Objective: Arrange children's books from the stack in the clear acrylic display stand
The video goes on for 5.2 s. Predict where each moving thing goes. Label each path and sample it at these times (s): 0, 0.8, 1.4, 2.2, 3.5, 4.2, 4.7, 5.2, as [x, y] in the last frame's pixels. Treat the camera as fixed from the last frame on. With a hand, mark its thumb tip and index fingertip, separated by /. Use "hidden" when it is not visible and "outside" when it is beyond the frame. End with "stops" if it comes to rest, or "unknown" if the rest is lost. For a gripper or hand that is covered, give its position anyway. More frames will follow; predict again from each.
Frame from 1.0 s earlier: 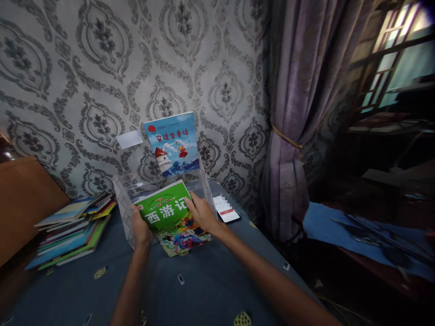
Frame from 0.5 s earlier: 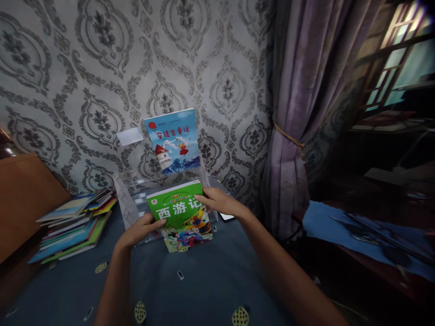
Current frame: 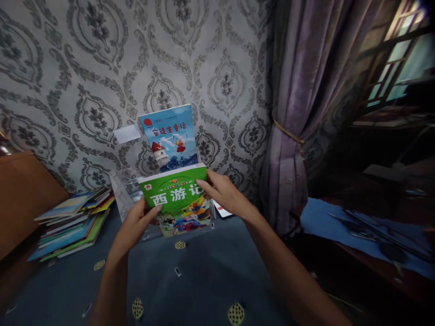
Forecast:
green Journey to the West book: [177, 203] [183, 167] [182, 165] [173, 163] [177, 161] stops
left hand: [163, 204]/[162, 196] [163, 176]/[158, 169] [161, 173]/[156, 166] [157, 161]/[155, 158] unknown
right hand: [197, 180]/[197, 183] [208, 165]/[205, 150] [209, 165]/[205, 146] [227, 154]/[224, 138] [202, 178]/[199, 168] stops

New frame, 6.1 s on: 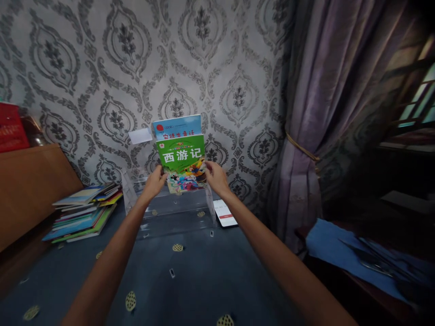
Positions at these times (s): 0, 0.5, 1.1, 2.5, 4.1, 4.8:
left hand: [167, 174]/[166, 174] [165, 174]/[166, 173] [166, 174]/[166, 170] [161, 206]/[175, 208] [109, 234]/[127, 230] [87, 201]/[90, 195]

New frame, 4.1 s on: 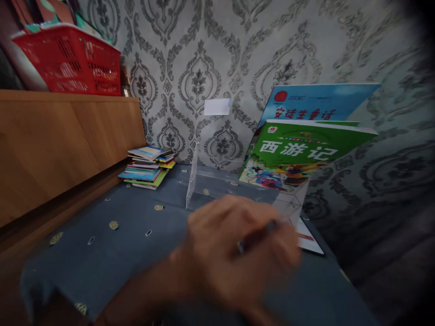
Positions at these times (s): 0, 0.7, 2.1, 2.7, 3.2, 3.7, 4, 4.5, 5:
thin blue book with cream text panel: [146, 152] [151, 150] [146, 169] [152, 196] [158, 226] [169, 232] [173, 236] [220, 258] [223, 259]
left hand: [260, 225]/[288, 232] [154, 158]/[156, 153] [154, 181]/[155, 181] unknown
right hand: [186, 248]/[180, 242] [191, 246]/[182, 247] [191, 246]/[182, 246] [190, 246]/[182, 247] [194, 236]/[187, 233] [196, 244]/[194, 229] [204, 244]/[201, 230] [246, 236]/[239, 227] [246, 239]/[237, 233]

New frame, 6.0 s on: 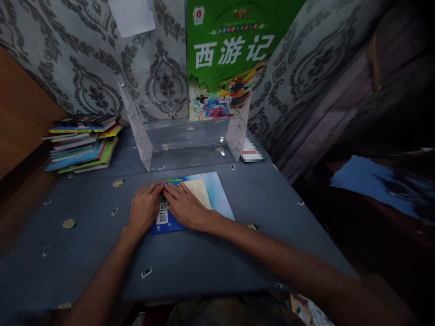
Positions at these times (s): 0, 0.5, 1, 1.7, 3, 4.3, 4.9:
left hand: [158, 193]/[166, 185] [158, 193]/[166, 185] [158, 192]/[166, 185] [148, 188]/[156, 178] [148, 190]/[157, 180] [163, 186]/[173, 183] [178, 182]/[186, 176]
right hand: [166, 203]/[161, 191] [181, 203]/[179, 186] [205, 191]/[201, 178] [208, 189]/[201, 179] [207, 189]/[201, 179] [213, 183]/[202, 176] [218, 173]/[211, 169]

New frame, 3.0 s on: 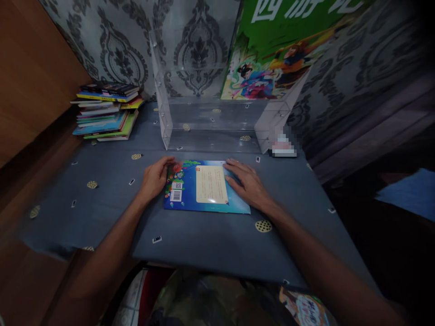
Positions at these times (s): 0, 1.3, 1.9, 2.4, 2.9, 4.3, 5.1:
left hand: [166, 167]/[175, 159] [181, 165]/[190, 165] [197, 164]/[206, 160] [217, 169]/[226, 166] [232, 182]/[244, 179] [244, 217]/[251, 205] [185, 167]/[183, 166]
right hand: [226, 177]/[220, 165] [233, 172]/[223, 163] [242, 162]/[235, 156] [242, 161]/[233, 155] [245, 161]/[235, 154] [236, 172]/[226, 162] [234, 173]/[230, 174]

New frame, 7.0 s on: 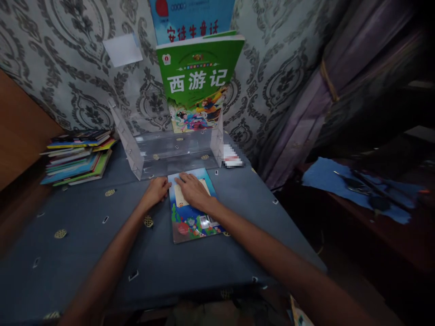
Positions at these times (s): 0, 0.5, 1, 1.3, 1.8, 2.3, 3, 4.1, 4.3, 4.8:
thin blue book with cream text panel: [194, 201] [194, 200] [194, 200] [194, 200] [194, 200] [194, 200] [194, 200] [195, 201] [192, 203] [182, 208]
left hand: [173, 183]/[168, 190] [171, 182]/[171, 178] [170, 182]/[172, 177] [170, 183]/[171, 177] [171, 183]/[171, 182] [182, 189]/[183, 183] [188, 206]/[186, 193] [208, 239]/[212, 218] [197, 243]/[205, 225] [141, 224]/[155, 215]
right hand: [182, 185]/[175, 180] [180, 185]/[175, 181] [168, 227]/[165, 217] [168, 232]/[163, 225] [168, 241]/[161, 235] [168, 243]/[162, 239] [200, 186]/[195, 179] [199, 181]/[196, 174] [200, 186]/[198, 179] [208, 218]/[207, 214]

